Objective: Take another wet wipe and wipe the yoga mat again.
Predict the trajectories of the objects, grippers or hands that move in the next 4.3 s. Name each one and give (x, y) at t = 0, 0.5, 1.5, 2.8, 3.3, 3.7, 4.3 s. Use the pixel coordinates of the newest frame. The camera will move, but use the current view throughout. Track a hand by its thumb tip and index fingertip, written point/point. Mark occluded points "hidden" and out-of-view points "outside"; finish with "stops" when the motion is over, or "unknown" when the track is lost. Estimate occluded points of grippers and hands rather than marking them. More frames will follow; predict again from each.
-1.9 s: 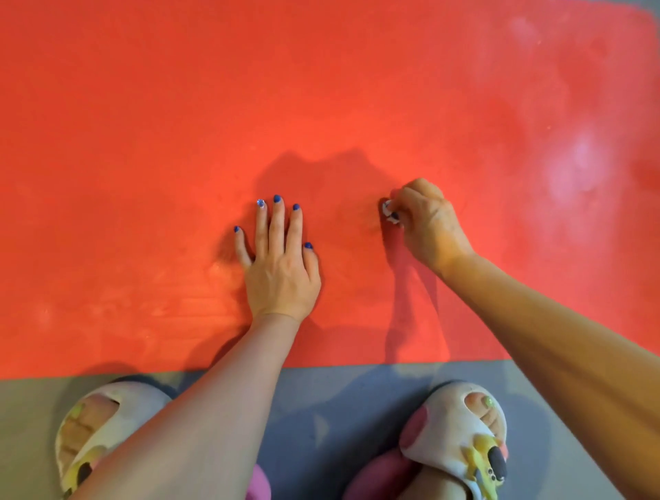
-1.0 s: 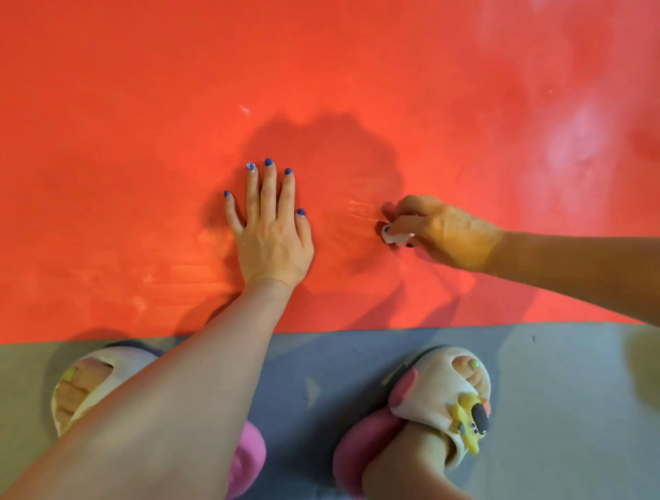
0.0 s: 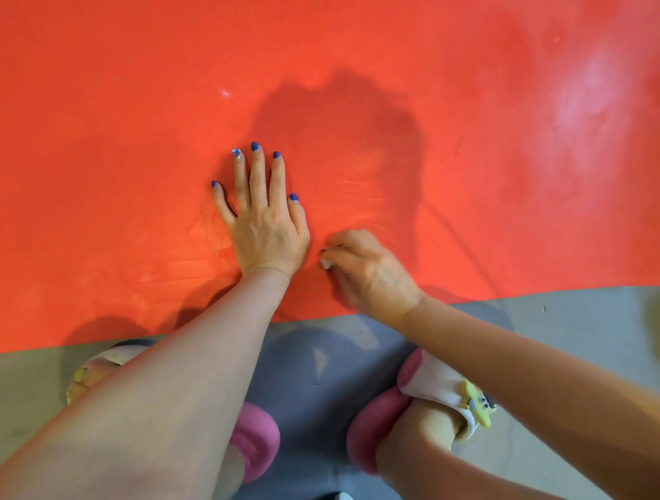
crumpled white wet wipe: (326, 263) (317, 285) (417, 283) (369, 187) (431, 194) (444, 180) (397, 137)
left hand: (286, 197)/(269, 155) (286, 196)/(269, 155) (322, 199)/(302, 158) (324, 206)/(302, 162) (330, 187)/(313, 144) (339, 147)/(318, 104) (337, 152)/(317, 107)
right hand: (334, 260)/(329, 261) (327, 290)/(321, 299) (433, 289)/(420, 283) (387, 183)/(371, 188) (447, 196)/(438, 197) (461, 189)/(448, 181) (412, 134)/(404, 140)

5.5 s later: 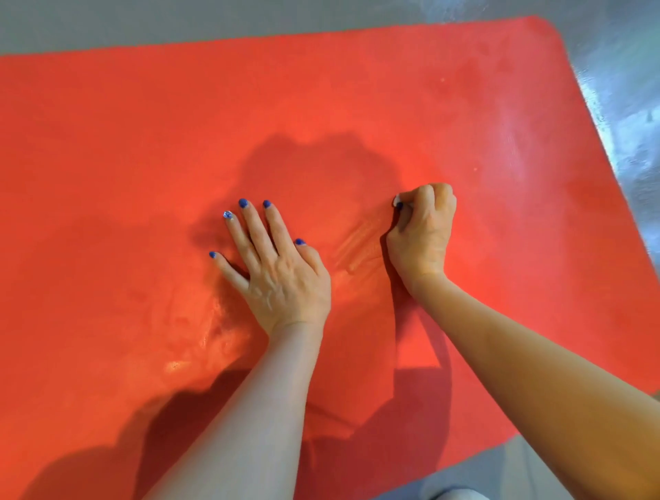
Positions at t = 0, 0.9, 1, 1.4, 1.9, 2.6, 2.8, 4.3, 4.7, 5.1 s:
crumpled white wet wipe: (397, 201) (355, 145) (349, 126) (365, 90) (308, 59) (418, 45) (361, 85) (379, 195) (379, 225) (401, 218)
right hand: (416, 210)/(400, 203) (373, 141)/(365, 143) (366, 122)/(358, 127) (381, 95)/(371, 93) (323, 58)/(317, 59) (432, 50)/(420, 47) (375, 93)/(364, 96) (396, 200)/(383, 202) (393, 230)/(384, 229) (413, 227)/(403, 221)

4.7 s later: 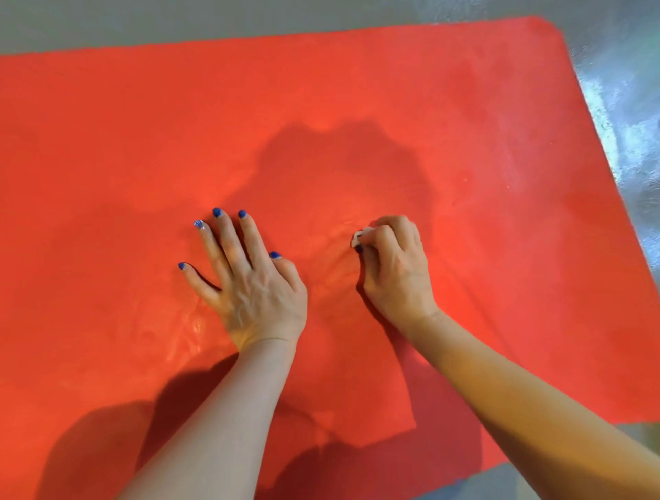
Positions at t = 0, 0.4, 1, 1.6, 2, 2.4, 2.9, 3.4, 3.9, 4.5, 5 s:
crumpled white wet wipe: (360, 238) (383, 231) (360, 251) (384, 286) (400, 306) (383, 339) (431, 319) (416, 335) (371, 409) (425, 406) (363, 485)
left hand: (268, 259)/(235, 217) (269, 260)/(239, 220) (314, 339)/(309, 292) (315, 340)/(308, 293) (317, 339)/(309, 293) (314, 340)/(308, 293) (320, 336)/(312, 291) (289, 428)/(285, 375) stops
right hand: (374, 244)/(364, 242) (396, 241)/(385, 234) (372, 258)/(362, 257) (398, 291)/(388, 293) (417, 313)/(406, 315) (400, 343)/(389, 347) (447, 325)/(434, 320) (426, 340)/(427, 338) (383, 419)/(377, 420) (441, 413)/(442, 414) (386, 493)/(371, 498)

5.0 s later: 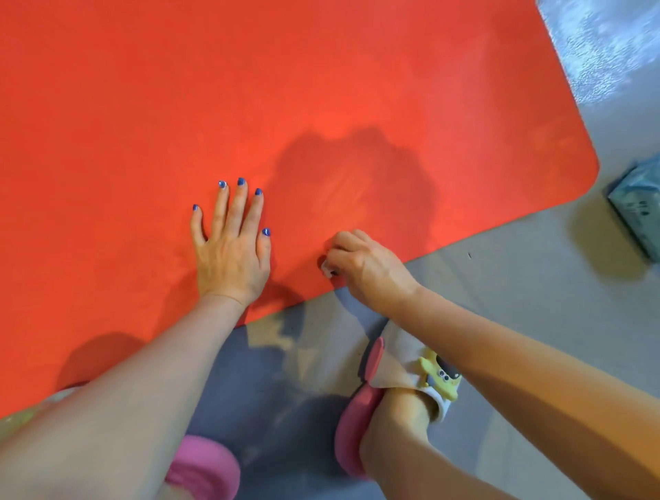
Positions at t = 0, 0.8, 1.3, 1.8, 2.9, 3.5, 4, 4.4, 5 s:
crumpled white wet wipe: (328, 269) (417, 237) (392, 200) (403, 212) (409, 153) (451, 181) (450, 206) (432, 148) (478, 187)
left hand: (261, 230)/(252, 193) (279, 214)/(267, 176) (328, 195)/(318, 155) (329, 194)/(319, 154) (363, 187)/(356, 145) stops
right hand: (348, 274)/(335, 275) (432, 236)/(424, 240) (403, 207)/(391, 199) (416, 207)/(411, 212) (422, 153)/(418, 157) (464, 180)/(454, 190) (459, 203)/(453, 212) (441, 150)/(438, 158) (484, 188)/(475, 196)

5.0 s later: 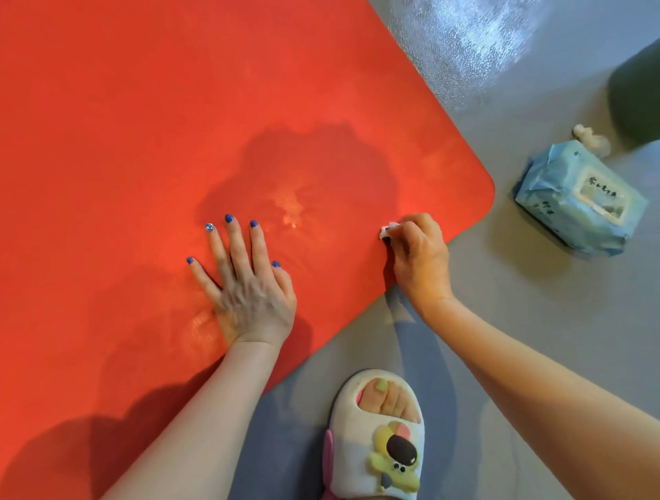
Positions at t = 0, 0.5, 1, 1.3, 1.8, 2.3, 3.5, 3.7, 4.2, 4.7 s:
crumpled white wet wipe: (389, 231) (442, 207) (454, 189) (457, 187) (425, 172) (392, 165) (275, 121) (305, 135) (348, 153) (270, 83)
left hand: (269, 266)/(247, 224) (268, 264)/(246, 222) (269, 264)/(246, 221) (269, 236)/(246, 196) (272, 236)/(250, 195) (272, 237)/(249, 195) (273, 241)/(249, 195) (273, 240)/(250, 195) (207, 155)/(167, 116) (192, 126)/(139, 99)
right hand: (395, 232)/(389, 240) (447, 212)/(442, 218) (458, 196)/(452, 195) (458, 188)/(456, 191) (428, 179)/(424, 180) (396, 175)/(389, 176) (290, 125)/(281, 130) (313, 131)/(311, 141) (354, 158)/(344, 155) (284, 85)/(273, 90)

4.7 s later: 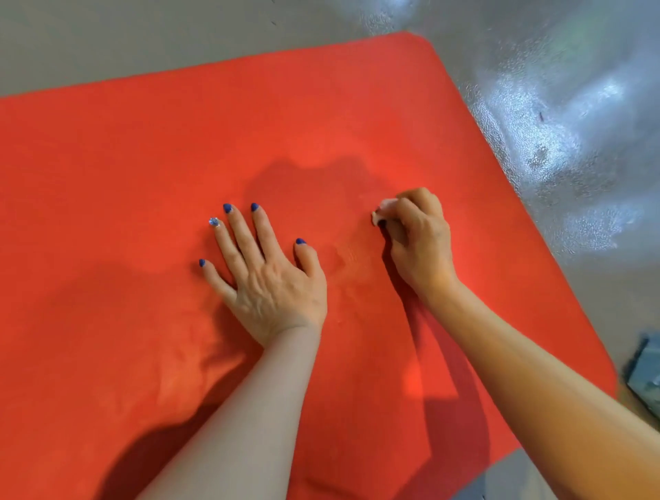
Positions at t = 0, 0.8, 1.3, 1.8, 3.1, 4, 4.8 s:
crumpled white wet wipe: (382, 211) (371, 139) (364, 106) (327, 82) (360, 39) (415, 60) (390, 94)
left hand: (294, 243)/(250, 208) (289, 229)/(242, 199) stops
right hand: (395, 217)/(383, 218) (379, 140)/(373, 141) (371, 109)/(367, 109) (336, 88)/(329, 90) (371, 46)/(364, 50) (426, 64)/(419, 64) (404, 106)/(394, 105)

